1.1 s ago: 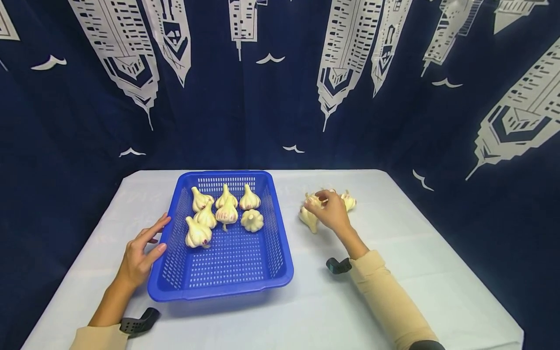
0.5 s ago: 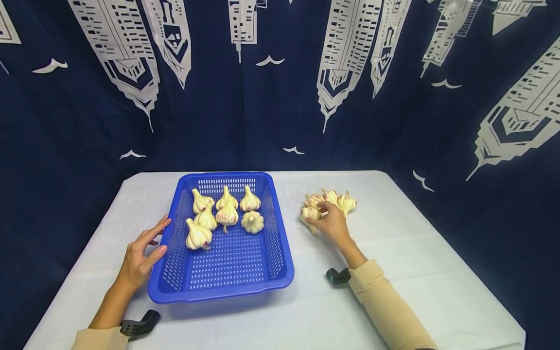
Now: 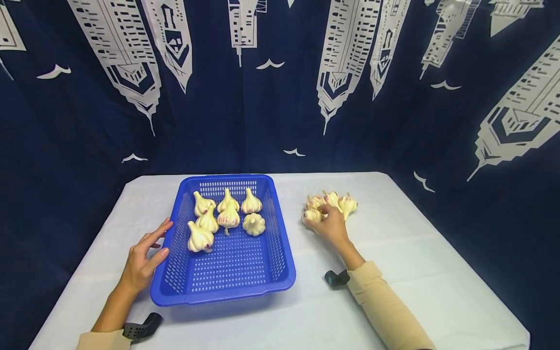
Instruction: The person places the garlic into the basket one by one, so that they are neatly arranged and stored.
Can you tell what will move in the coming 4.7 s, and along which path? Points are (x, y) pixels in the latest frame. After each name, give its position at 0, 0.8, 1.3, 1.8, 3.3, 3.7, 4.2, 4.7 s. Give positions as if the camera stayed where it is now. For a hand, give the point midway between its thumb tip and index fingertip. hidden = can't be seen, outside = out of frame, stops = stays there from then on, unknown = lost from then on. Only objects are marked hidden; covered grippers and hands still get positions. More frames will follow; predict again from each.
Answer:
white garlic bulb: (312, 218) (315, 211) (309, 206) (301, 204) (270, 198) (258, 198) (240, 197) (228, 204)
right hand: (318, 216) (319, 210) (311, 203) (302, 202) (272, 198) (261, 198) (244, 197) (232, 205)

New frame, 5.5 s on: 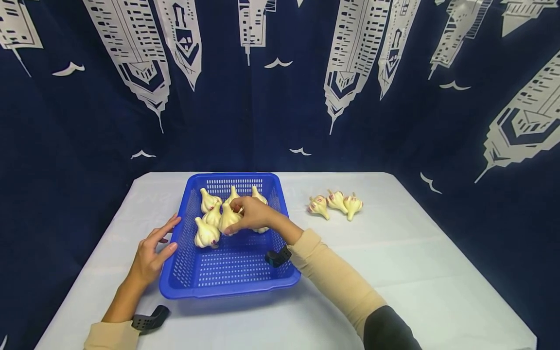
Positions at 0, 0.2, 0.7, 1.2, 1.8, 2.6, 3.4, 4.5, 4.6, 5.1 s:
white garlic bulb: (230, 221) (229, 225) (232, 234) stops
right hand: (234, 225) (234, 228) (241, 236) (240, 231) (239, 220) (256, 200) (302, 183) (326, 197) (326, 198) (324, 202)

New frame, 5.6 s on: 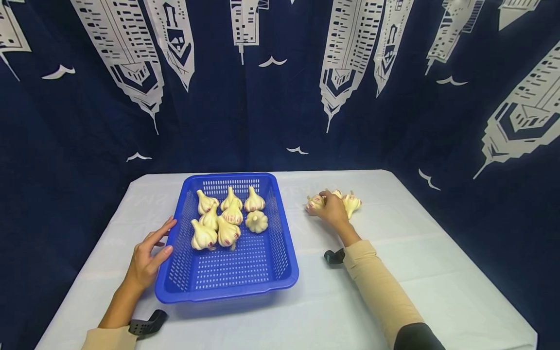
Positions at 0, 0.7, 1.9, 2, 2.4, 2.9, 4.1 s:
white garlic bulb: (316, 203) (307, 195) (293, 189) (292, 189) (284, 191) (273, 193) (243, 199)
right hand: (320, 201) (309, 194) (294, 188) (293, 189) (287, 191) (278, 190) (248, 204)

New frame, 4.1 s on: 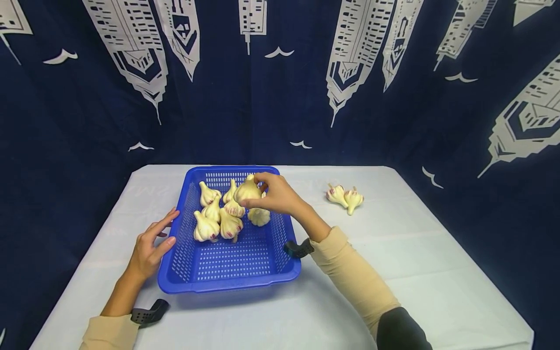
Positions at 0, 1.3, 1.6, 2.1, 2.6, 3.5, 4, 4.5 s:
white garlic bulb: (248, 193) (253, 230) stops
right hand: (253, 198) (257, 231) (258, 228) (259, 227) (261, 229) (260, 218) (272, 207) (286, 205)

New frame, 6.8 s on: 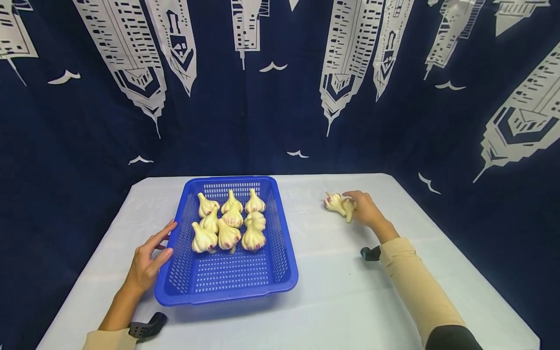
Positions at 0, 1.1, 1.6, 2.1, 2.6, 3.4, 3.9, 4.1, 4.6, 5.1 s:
white garlic bulb: (349, 207) (350, 211) (355, 209) (344, 202) (331, 200) (307, 198) (289, 198) (280, 199) (254, 200) (224, 207)
right hand: (355, 204) (355, 210) (362, 208) (350, 201) (338, 199) (315, 195) (297, 197) (289, 197) (261, 199) (232, 205)

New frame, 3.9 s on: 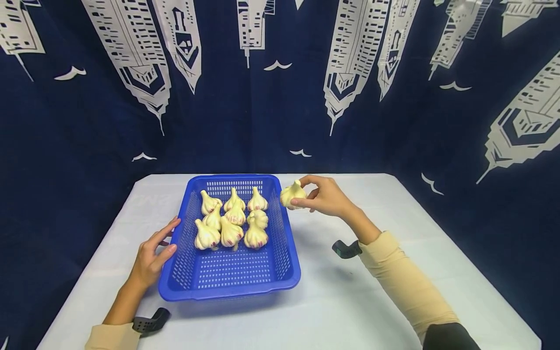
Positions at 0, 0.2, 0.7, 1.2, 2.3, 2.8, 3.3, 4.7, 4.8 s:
white garlic bulb: (293, 196) (284, 197) (258, 198) (228, 205) (204, 245) (205, 257) (204, 262) (203, 270) (203, 270)
right hand: (301, 196) (292, 196) (265, 197) (236, 203) (214, 244) (212, 256) (212, 261) (208, 237) (211, 233)

